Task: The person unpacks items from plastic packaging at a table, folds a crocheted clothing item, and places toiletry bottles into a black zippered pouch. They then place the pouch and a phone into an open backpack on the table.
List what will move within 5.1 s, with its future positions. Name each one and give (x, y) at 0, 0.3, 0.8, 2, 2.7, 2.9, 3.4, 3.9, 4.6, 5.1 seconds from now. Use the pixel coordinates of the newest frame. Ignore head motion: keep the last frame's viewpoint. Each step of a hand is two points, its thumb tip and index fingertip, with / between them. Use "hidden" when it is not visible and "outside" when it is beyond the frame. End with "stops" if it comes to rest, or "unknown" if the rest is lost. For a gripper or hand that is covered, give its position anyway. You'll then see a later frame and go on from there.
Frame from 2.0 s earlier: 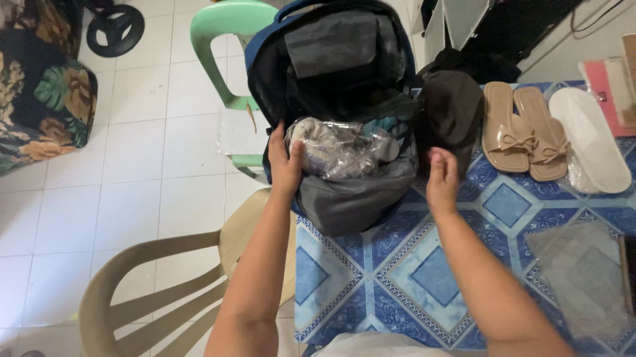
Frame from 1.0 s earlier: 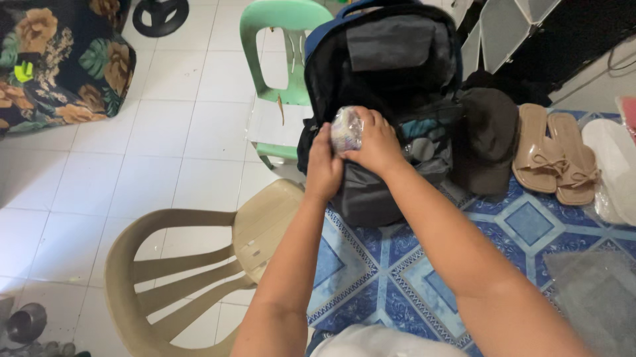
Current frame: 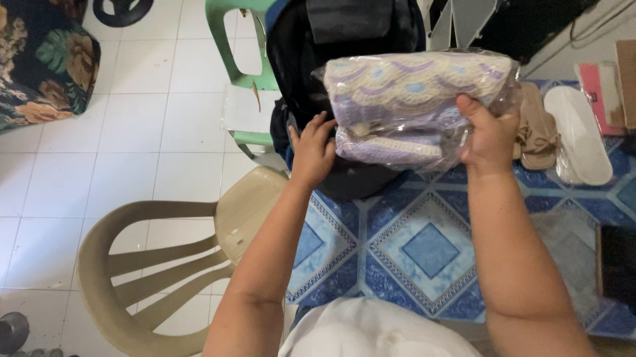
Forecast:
large clear plastic bag: (419, 109) (451, 159) (444, 219) (425, 232) (430, 234) (452, 227) (454, 202) (462, 217) stops
lilac and cream crocheted shorts: (417, 87) (461, 140) (468, 205) (452, 213) (458, 212) (490, 210) (510, 181) (517, 189) (532, 195) (532, 195)
small lilac crocheted top: (390, 149) (433, 202) (435, 234) (399, 222) (412, 227) (442, 204) (455, 176) (461, 182) (471, 188) (471, 188)
left hand: (331, 142)/(333, 119) (368, 163)/(375, 144) (409, 210)/(413, 194) (397, 278)/(411, 266) (412, 237)/(383, 220) (444, 230)/(421, 198) (426, 199)/(411, 169) (421, 237)/(412, 200) (464, 257)/(465, 250) (461, 244)/(462, 233)
right hand: (461, 95)/(488, 69) (508, 155)/(497, 143) (485, 235)/(479, 230) (471, 269)/(485, 254) (469, 246)/(488, 227) (493, 243)/(496, 226) (510, 226)/(537, 215) (520, 252)/(537, 245) (453, 268)/(450, 257) (442, 218)/(445, 217)

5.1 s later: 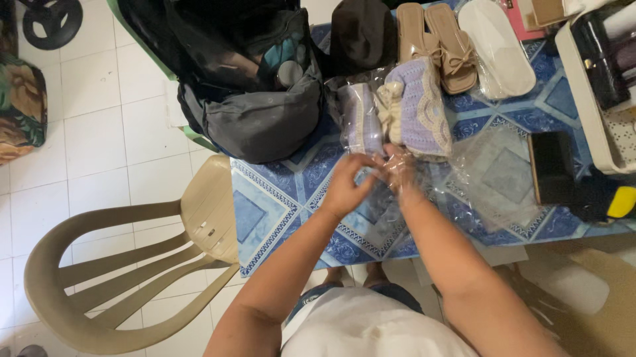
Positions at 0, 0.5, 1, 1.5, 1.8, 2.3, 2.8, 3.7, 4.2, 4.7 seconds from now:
large clear plastic bag: (393, 149) (397, 161) (394, 161) (384, 165) (404, 160) (399, 168) (383, 169) (388, 177) (392, 181) (370, 190)
lilac and cream crocheted shorts: (415, 107) (418, 122) (381, 129) (383, 132) (377, 129) (374, 137) (366, 143) (382, 156) (433, 154) (452, 131)
small lilac crocheted top: (360, 119) (395, 166) (395, 173) (389, 180) (462, 151) (552, 127) (555, 139) stops
left hand: (375, 176)/(374, 165) (349, 166)/(331, 143) (356, 209)/(352, 207) (365, 156)/(368, 127) (362, 155)/(356, 128) (357, 178)/(351, 142) (343, 172)/(335, 144) (355, 196)/(328, 155) (352, 188)/(322, 156) (339, 190)/(321, 156)
right hand: (374, 157)/(380, 155) (424, 180)/(431, 171) (424, 153)/(423, 146) (394, 182)/(400, 168) (457, 152)/(468, 135) (534, 135)/(570, 130) (429, 138)/(424, 131) (418, 150)/(424, 139) (470, 148)/(482, 125) (488, 128)/(502, 108)

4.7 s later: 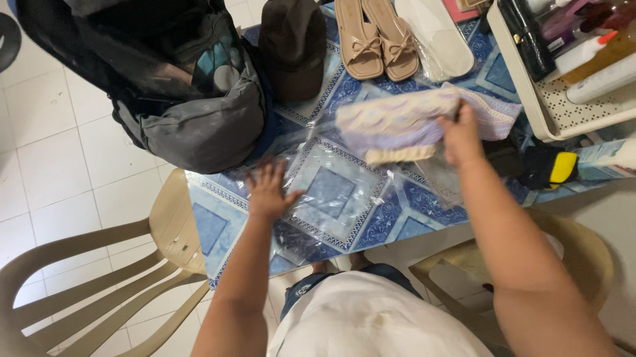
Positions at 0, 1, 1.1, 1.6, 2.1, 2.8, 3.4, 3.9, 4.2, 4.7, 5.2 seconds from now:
large clear plastic bag: (333, 188) (342, 169) (342, 164) (355, 115) (349, 138) (343, 147) (343, 145) (339, 149) (341, 152) (339, 125) (358, 151)
lilac and cream crocheted shorts: (399, 124) (455, 77) stops
left hand: (303, 192)/(281, 160) (289, 168)/(279, 161) (293, 171)/(285, 168) (288, 133)/(289, 135) (327, 175)/(327, 152) (348, 222)/(346, 186) (342, 197)/(340, 160) (323, 202)/(323, 178) (293, 234)/(296, 216) (275, 147)/(279, 151) (302, 183)/(306, 182)
right hand: (437, 118)/(448, 97) (396, 149)/(416, 132) (392, 152)/(415, 133) (417, 94)/(426, 81) (372, 176)/(372, 146) (356, 224)/(346, 187) (352, 200)/(349, 162) (367, 191)/(366, 161) (397, 211)/(397, 189) (414, 172)/(409, 152) (428, 152)/(430, 151)

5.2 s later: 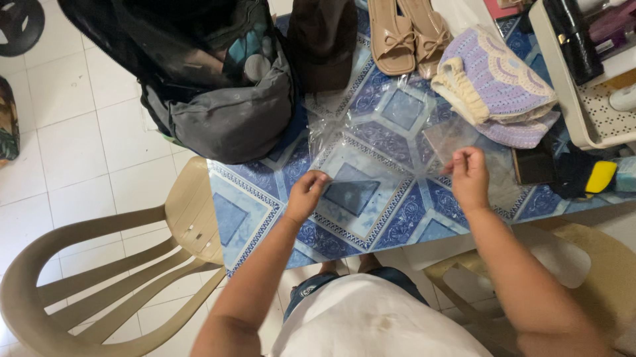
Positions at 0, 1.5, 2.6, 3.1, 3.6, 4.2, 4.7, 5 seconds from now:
large clear plastic bag: (383, 149) (367, 152) (370, 154) (374, 157) (376, 156) (389, 139) (369, 141) (372, 142)
left hand: (324, 178)/(326, 178) (336, 174)/(329, 149) (368, 186)/(363, 157) (330, 175)/(305, 157) (319, 157)/(321, 142) (340, 144)/(336, 138) (328, 161)/(320, 161) (332, 154)/(320, 152)
right hand: (455, 153)/(457, 153) (411, 141)/(418, 135) (372, 177)/(379, 149) (353, 211)/(350, 185) (392, 199)/(386, 192) (438, 158)/(436, 152) (412, 151)/(414, 153) (408, 146)/(414, 152)

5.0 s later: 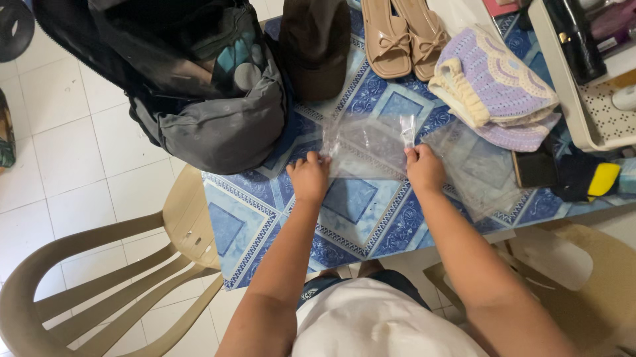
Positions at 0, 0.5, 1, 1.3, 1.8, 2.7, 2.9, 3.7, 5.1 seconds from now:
large clear plastic bag: (370, 147) (369, 140) (373, 141) (372, 134) (367, 150) (372, 165) (401, 172) (459, 173) (438, 156)
folded clear plastic bag: (479, 169) (479, 169) (479, 169) (476, 161) (397, 171) (378, 172) (409, 178) (476, 178) (457, 162)
left hand: (329, 160)/(316, 159) (343, 165)/(354, 142) (360, 173)/(349, 144) (361, 175)/(369, 159) (343, 186)/(353, 179) (363, 169)/(347, 156) (389, 166)/(373, 153) (440, 184)/(427, 175) (414, 153)/(412, 145)
right hand: (406, 150)/(413, 155) (384, 162)/(388, 138) (413, 163)/(418, 142) (448, 173)/(451, 160) (392, 172)/(393, 159) (404, 167)/(417, 149) (433, 173)/(441, 161) (525, 171)/(548, 154) (459, 171)/(477, 149)

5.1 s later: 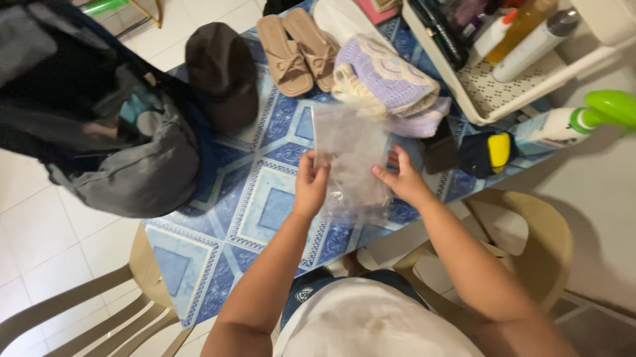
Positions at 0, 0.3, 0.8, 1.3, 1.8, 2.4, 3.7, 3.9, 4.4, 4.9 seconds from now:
large clear plastic bag: (352, 161) (320, 151) (340, 69) outside outside outside hidden hidden hidden hidden
lilac and cream crocheted shorts: (386, 77) (386, 77) (386, 77) (386, 77) (386, 77) (386, 77) (386, 77) (386, 77) (340, 86) (315, 149)
folded clear plastic bag: (355, 165) (323, 155) (343, 74) outside outside outside hidden hidden hidden hidden
left hand: (327, 162)/(324, 156) (297, 158)/(292, 146) (320, 128)/(314, 115) outside outside outside (268, 196)/(258, 163) (265, 200)/(257, 169) (307, 156)/(281, 118) (272, 120)/(275, 113)
right hand: (375, 170)/(389, 147) (347, 165)/(343, 152) (356, 97)/(359, 85) outside outside outside (286, 166)/(285, 140) (360, 117)/(363, 90) (364, 73)/(365, 59) (307, 102)/(287, 116)

